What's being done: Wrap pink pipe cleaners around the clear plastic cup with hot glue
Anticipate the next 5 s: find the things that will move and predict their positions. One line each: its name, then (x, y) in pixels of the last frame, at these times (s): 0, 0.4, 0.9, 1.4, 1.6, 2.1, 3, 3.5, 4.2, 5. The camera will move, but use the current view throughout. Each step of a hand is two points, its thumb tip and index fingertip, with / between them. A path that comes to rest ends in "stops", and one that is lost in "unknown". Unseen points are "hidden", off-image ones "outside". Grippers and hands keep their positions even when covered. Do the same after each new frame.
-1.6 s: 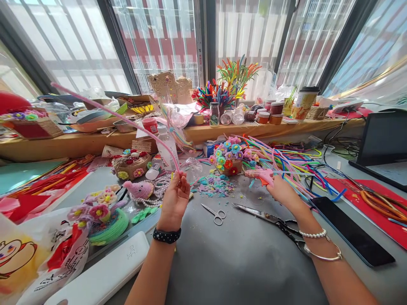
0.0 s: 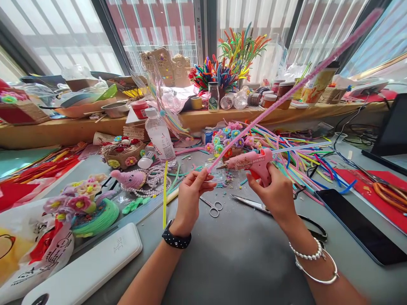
pink pipe cleaner: (280, 102) (267, 118) (266, 106) (264, 107) (262, 112) (276, 121) (259, 119) (271, 123) (267, 119) (262, 119)

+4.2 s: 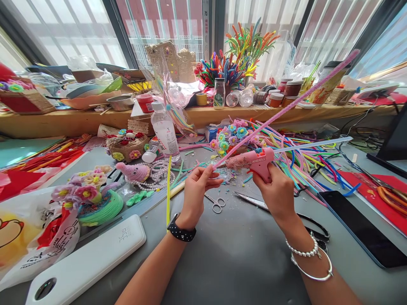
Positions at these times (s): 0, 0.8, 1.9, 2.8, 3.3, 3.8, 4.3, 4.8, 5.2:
pink hot glue gun: (256, 160) (258, 160) (261, 161) (261, 161) (262, 161) (263, 161) (265, 160) stops
right hand: (255, 171)/(261, 177) (257, 171)/(260, 175) (260, 172)/(263, 176) (258, 171)/(263, 174) (260, 171)/(264, 176) (262, 172)/(265, 176) (263, 171)/(267, 176) (264, 172)/(268, 175) (265, 172)/(271, 177)

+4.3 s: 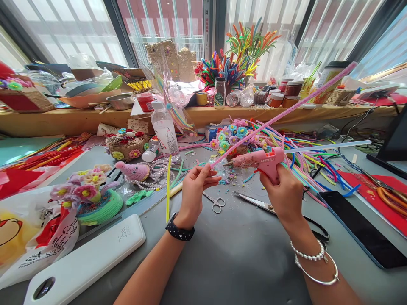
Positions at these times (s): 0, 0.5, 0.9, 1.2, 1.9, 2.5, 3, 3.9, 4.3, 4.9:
pink pipe cleaner: (277, 118) (274, 116) (274, 116) (274, 116) (275, 116) (275, 115) (276, 117) (257, 91) (256, 107) (284, 149)
pink hot glue gun: (265, 160) (266, 159) (267, 160) (269, 160) (268, 160) (268, 160) (268, 160) (267, 165) (261, 177) (274, 188)
right hand: (263, 172)/(267, 176) (265, 172)/(268, 175) (265, 172)/(271, 177) (262, 170)/(273, 179) (262, 172)/(273, 179) (264, 172)/(273, 178) (265, 172)/(271, 177) (261, 173)/(269, 175) (255, 163)/(263, 162) (239, 150)/(237, 150)

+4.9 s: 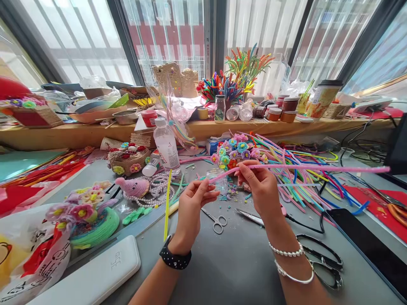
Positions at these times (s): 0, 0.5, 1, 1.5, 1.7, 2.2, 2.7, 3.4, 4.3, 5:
pink pipe cleaner: (286, 167) (283, 165) (267, 168) (261, 170) (261, 170) (259, 171) (259, 170) (257, 171) (257, 172) (275, 185)
clear plastic cup: (217, 180) (213, 178) (212, 177) (210, 176) (210, 176) (208, 174) (208, 173) (206, 173) (207, 172) (214, 175)
left hand: (210, 180)/(208, 185) (206, 178)/(203, 185) (206, 178)/(203, 185) (204, 178)/(200, 184) (203, 177)/(200, 184) (200, 177)/(198, 184) (198, 176)/(197, 183) (198, 176)/(196, 184) (198, 176)/(196, 184) (205, 179)/(203, 186)
right hand: (240, 167)/(239, 167) (243, 167)/(240, 173) (243, 165)/(242, 175) (241, 166)/(242, 176) (240, 167)/(241, 176) (239, 167)/(240, 176) (239, 167)/(238, 176) (236, 169)/(235, 175) (237, 168)/(236, 175) (220, 191)/(222, 159)

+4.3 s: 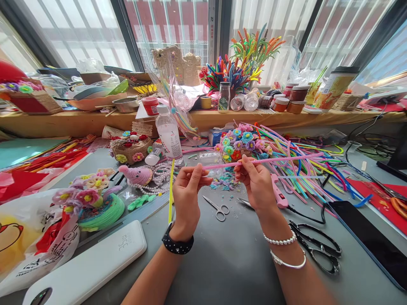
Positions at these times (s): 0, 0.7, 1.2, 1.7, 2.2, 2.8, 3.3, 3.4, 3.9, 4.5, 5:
pink pipe cleaner: (263, 161) (282, 174) (293, 178) (273, 164) (279, 165) (285, 164) (272, 167) (272, 167) (280, 164) (281, 167) (279, 169)
clear plastic cup: (211, 161) (218, 164) (220, 166) (221, 167) (222, 168) (222, 167) (222, 167) (222, 167) (222, 167) (221, 167) (213, 161)
left hand: (202, 165)/(200, 172) (209, 168)/(207, 174) (210, 167)/(208, 170) (210, 166)/(212, 172) (210, 165)/(215, 174) (210, 166)/(208, 172) (214, 167)/(212, 171) (213, 167)/(213, 172) (215, 169)/(212, 172) (219, 171)/(214, 173) (213, 170)/(208, 171)
right hand: (242, 157)/(240, 165) (224, 180)/(227, 148) (230, 166)/(223, 150) (232, 162)/(224, 150) (233, 162)/(224, 150) (236, 160)/(225, 149) (235, 161)/(224, 148) (234, 160)/(225, 148) (234, 160)/(225, 148) (234, 162)/(225, 148) (230, 170)/(226, 152)

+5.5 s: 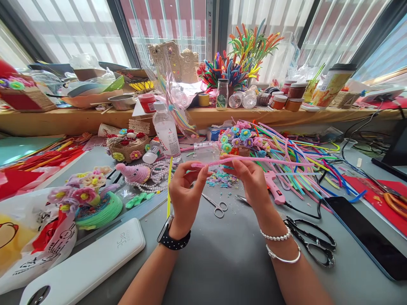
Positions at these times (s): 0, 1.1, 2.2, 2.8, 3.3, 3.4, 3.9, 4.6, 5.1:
pink pipe cleaner: (254, 159) (204, 218) (204, 220) (197, 205) (167, 201) (166, 192) (157, 192) (158, 184) (158, 181)
clear plastic cup: (207, 155) (190, 166) (218, 166) (229, 157) (216, 162) (216, 162) (214, 166) (211, 164) (211, 164)
left hand: (207, 168)/(201, 167) (173, 156)/(170, 150) (226, 184)/(215, 152) (206, 166)/(216, 155) (210, 171)/(207, 145) (209, 171)/(207, 145) (196, 158)/(207, 146) (208, 168)/(204, 148) (209, 168)/(205, 149)
right hand: (232, 161)/(223, 162) (251, 207)/(235, 187) (221, 181)/(231, 165) (229, 177)/(247, 170) (209, 185)/(228, 179) (209, 185)/(227, 178) (215, 180)/(220, 174) (215, 181)/(217, 181) (214, 182)/(215, 181)

